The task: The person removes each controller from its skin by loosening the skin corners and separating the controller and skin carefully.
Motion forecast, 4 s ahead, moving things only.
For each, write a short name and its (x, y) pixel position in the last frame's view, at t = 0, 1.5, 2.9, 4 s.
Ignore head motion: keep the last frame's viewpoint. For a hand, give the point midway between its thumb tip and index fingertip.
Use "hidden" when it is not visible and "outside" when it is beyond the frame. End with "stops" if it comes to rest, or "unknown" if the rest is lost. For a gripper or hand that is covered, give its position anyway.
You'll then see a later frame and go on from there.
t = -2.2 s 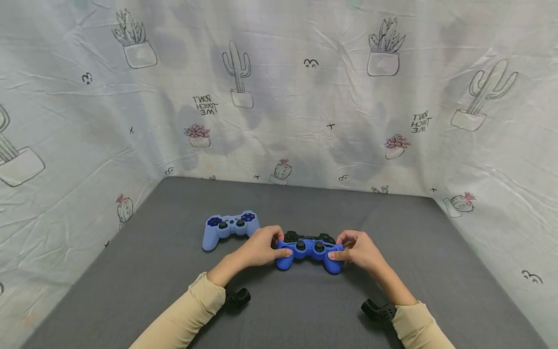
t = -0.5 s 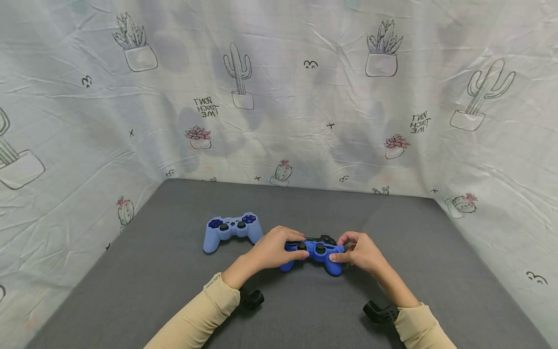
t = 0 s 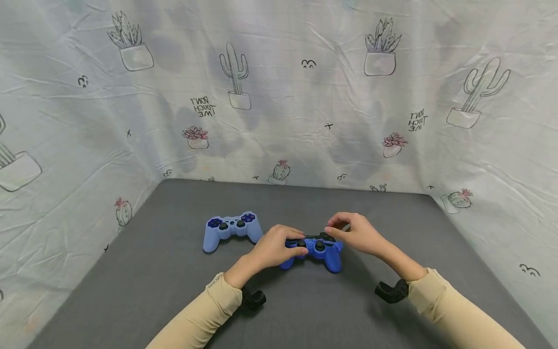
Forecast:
right hand: (324, 233) (317, 241) (318, 250) (309, 249)

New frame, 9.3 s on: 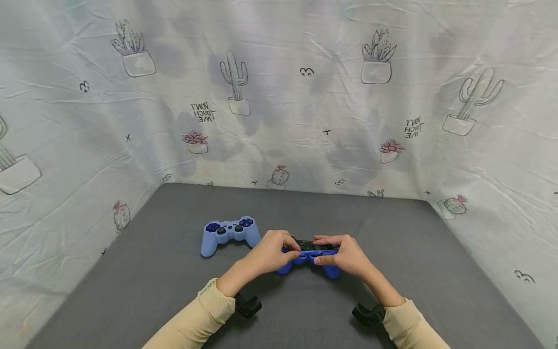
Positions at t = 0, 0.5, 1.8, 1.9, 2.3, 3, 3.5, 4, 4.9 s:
left hand: (298, 256) (297, 255) (289, 263) (286, 265) (283, 267) (281, 266) (281, 266) (280, 269) (281, 271)
right hand: (310, 254) (315, 253) (326, 262) stops

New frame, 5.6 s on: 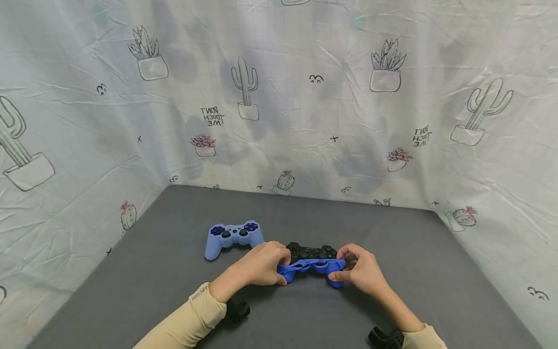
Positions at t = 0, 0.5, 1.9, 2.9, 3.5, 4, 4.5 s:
left hand: (283, 279) (284, 277) (285, 269) stops

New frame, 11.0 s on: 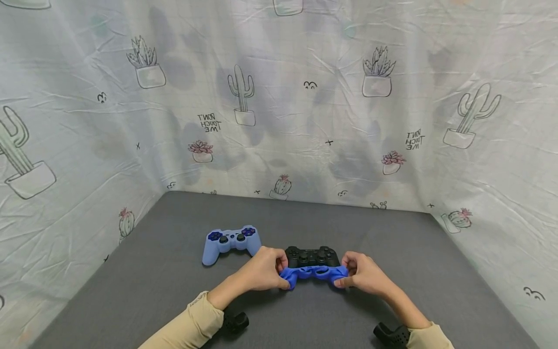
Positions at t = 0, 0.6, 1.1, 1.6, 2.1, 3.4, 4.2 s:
dark blue silicone controller skin: (314, 273) (313, 263) (315, 262) (316, 264) (315, 265) (314, 268) (312, 269)
left hand: (286, 281) (282, 270) (285, 271) (285, 273) (285, 276) (281, 275) (278, 278)

